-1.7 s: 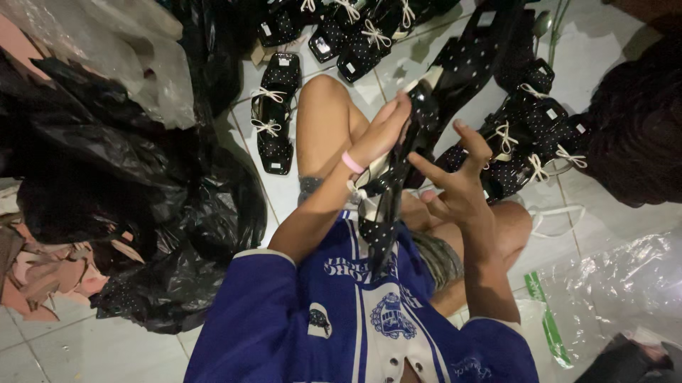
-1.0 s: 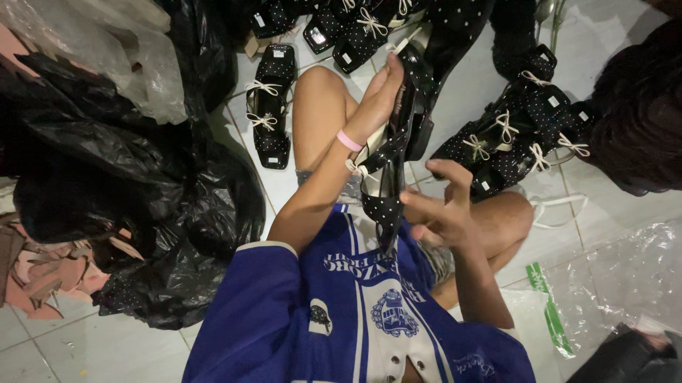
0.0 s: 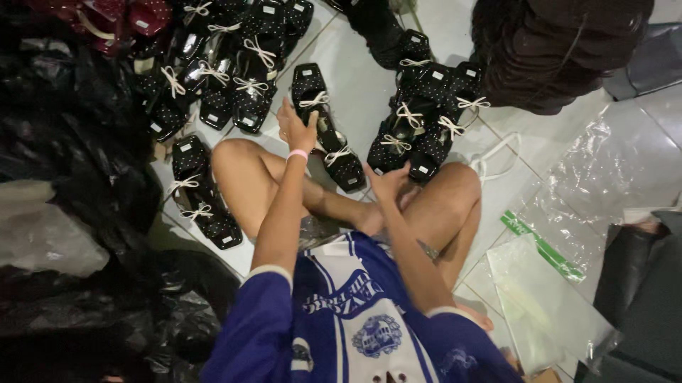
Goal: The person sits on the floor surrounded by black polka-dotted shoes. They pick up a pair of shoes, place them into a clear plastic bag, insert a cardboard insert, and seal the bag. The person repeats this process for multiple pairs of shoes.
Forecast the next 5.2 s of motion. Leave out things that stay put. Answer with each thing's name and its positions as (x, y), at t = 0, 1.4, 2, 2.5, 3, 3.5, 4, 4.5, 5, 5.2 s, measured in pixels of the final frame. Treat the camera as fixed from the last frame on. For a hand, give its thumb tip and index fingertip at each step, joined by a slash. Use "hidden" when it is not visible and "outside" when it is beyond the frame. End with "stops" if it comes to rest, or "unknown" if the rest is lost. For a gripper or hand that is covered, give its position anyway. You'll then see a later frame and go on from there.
pair of black polka-dot sandals with white bows: (326, 128) hidden hidden hidden (309, 101) stops
pair of black polka-dot sandals with white bows: (401, 133) (289, 141) (244, 163) (277, 170) (325, 210) (311, 193) (311, 191) (315, 174) (323, 187) (321, 178)
left hand: (315, 110)/(290, 95) (230, 125)/(265, 94) (209, 193)/(187, 106) (227, 173)/(267, 114) (309, 216)/(328, 171) (294, 223)/(314, 167) (287, 216)/(333, 184) (329, 206)/(310, 178) (295, 165)/(330, 182) (300, 165)/(328, 183)
right hand: (366, 164)/(409, 160) (312, 264)/(304, 244) (288, 261)/(271, 220) (300, 194)/(284, 129) (300, 145)/(293, 96) (319, 117)/(292, 110) (336, 180)/(357, 110) (328, 193)/(321, 169) (340, 141)/(332, 113) (330, 126)/(309, 106)

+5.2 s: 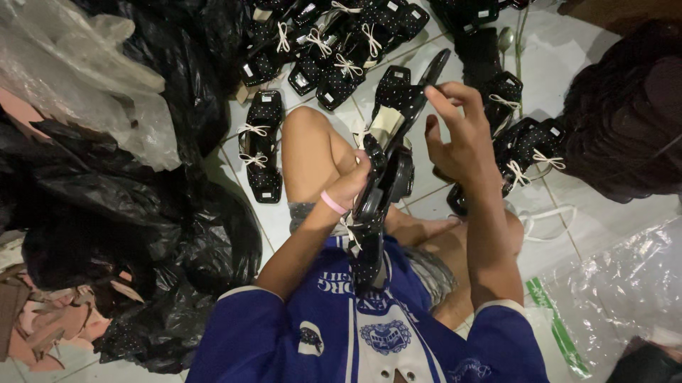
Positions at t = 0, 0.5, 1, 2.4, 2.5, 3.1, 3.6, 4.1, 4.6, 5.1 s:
pair of black polka-dot sandals with white bows: (386, 170) (381, 170) (373, 162) (471, 102) stops
pair of black polka-dot sandals with white bows: (501, 106) (501, 106) (501, 106) (505, 113) (503, 112) (513, 99) (438, 169) (427, 156) (422, 152) (416, 150)
left hand: (366, 152)/(385, 178) (361, 141)/(397, 154) (345, 120)/(398, 130) (419, 131)/(404, 118) (408, 146)/(399, 133) (428, 155)/(425, 128) (424, 163)/(441, 168) (425, 152)/(441, 143) (411, 148)/(425, 136) (407, 132)/(431, 128)
right hand: (432, 119)/(431, 90) (398, 176)/(384, 148) (387, 203)/(377, 180) (465, 141)/(493, 126) (460, 137)/(500, 121) (469, 143)/(493, 129) (487, 145)/(484, 115) (447, 173)/(439, 142) (432, 194)/(428, 157) (419, 217)/(424, 183)

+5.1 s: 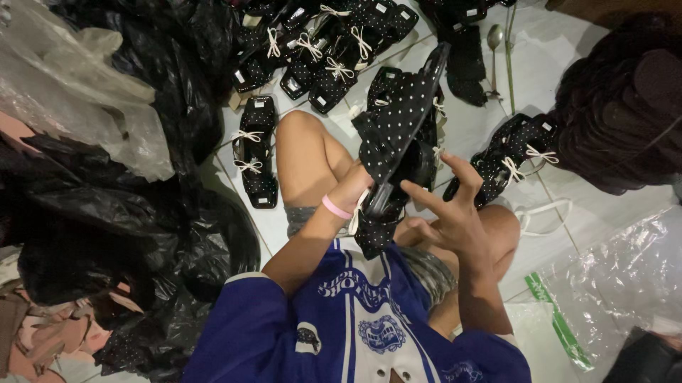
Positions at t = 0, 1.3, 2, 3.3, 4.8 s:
pair of black polka-dot sandals with white bows: (394, 154) (412, 137) (397, 175) (417, 167) (491, 95)
pair of black polka-dot sandals with white bows: (501, 147) (501, 147) (501, 147) (501, 147) (519, 157)
left hand: (391, 134)/(416, 129) (421, 163)/(393, 142) (388, 130)/(386, 108) (408, 133)/(415, 106) (430, 170)/(436, 146)
right hand: (404, 221)/(408, 186) (433, 172)/(456, 151) (411, 193)/(395, 186) (424, 204)/(429, 192) (494, 142)/(510, 138)

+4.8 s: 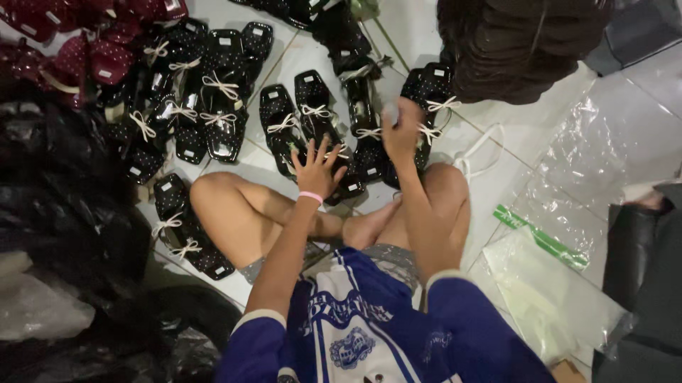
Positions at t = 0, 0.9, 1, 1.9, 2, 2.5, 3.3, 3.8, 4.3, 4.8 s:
pair of black polka-dot sandals with white bows: (410, 117) (359, 170) (347, 178) (332, 199) (327, 200) (294, 198) (281, 185) (270, 173) (261, 174) (266, 167)
left hand: (346, 169)/(339, 145) (329, 152)/(328, 130) (327, 155)/(319, 129) (336, 244)/(313, 182) (332, 239)/(306, 180) (312, 233)/(275, 180) (253, 198)/(260, 169) (259, 174)/(257, 158) (213, 160)/(226, 145) (288, 220)/(272, 179)
right hand: (386, 113)/(398, 101) (357, 202)/(367, 182) (358, 207)/(365, 185) (332, 100)/(319, 87) (329, 101)/(317, 81) (310, 195)/(293, 168) (322, 237)/(304, 210) (310, 235)/(288, 212) (324, 247)/(307, 240) (337, 233)/(344, 194)

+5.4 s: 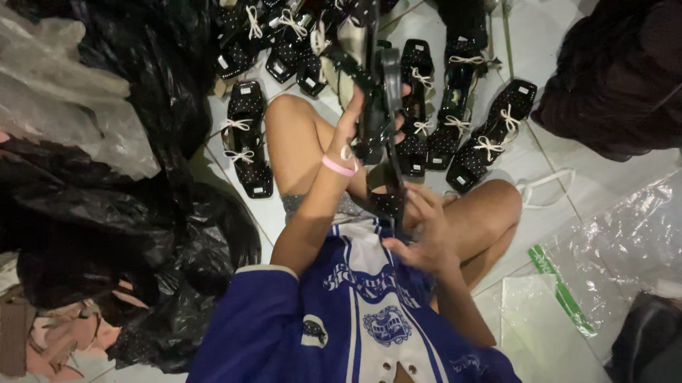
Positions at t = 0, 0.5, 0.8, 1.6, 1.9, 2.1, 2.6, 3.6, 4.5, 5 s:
pair of black polka-dot sandals with white bows: (455, 101) (455, 101) (455, 101) (455, 101) (455, 101) (455, 101) (474, 90) (391, 165) (381, 170) (383, 168)
pair of black polka-dot sandals with white bows: (375, 112) (370, 112) (380, 127) (393, 140) (376, 128) (401, 104) (413, 99) (376, 85) stops
pair of black polka-dot sandals with white bows: (491, 135) (491, 135) (491, 135) (491, 135) (491, 135) (512, 127) (502, 132) stops
left hand: (352, 87)/(397, 81) (358, 88)/(401, 86) (372, 110)/(413, 115) (375, 130)/(399, 135) (372, 127)/(356, 109) (396, 116)/(369, 96) (380, 109)/(358, 89) (372, 162)/(384, 162) (383, 134)/(421, 126) (392, 128)/(418, 125)
right hand: (381, 242)/(412, 193) (398, 230)/(395, 210) (399, 213)/(399, 185) (454, 145)/(435, 112) (476, 152)/(490, 148) (455, 146)/(475, 138) (440, 105)/(455, 109) (410, 212)/(410, 179) (397, 251)/(396, 220) (407, 240)/(403, 203)

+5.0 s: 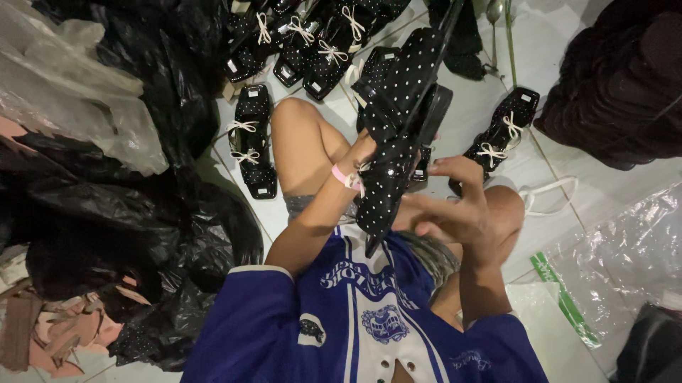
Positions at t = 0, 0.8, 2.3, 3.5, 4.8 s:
pair of black polka-dot sandals with white bows: (400, 133) (418, 141) (393, 169) (371, 148) (463, 111)
left hand: (398, 123)/(425, 120) (402, 150)/(410, 116) (394, 112)/(402, 108) (350, 70)/(361, 74) (377, 169)/(379, 165)
right hand: (412, 233)/(409, 196) (447, 172)/(461, 118) (455, 150)/(457, 112) (392, 226)/(391, 205) (487, 147)/(506, 153)

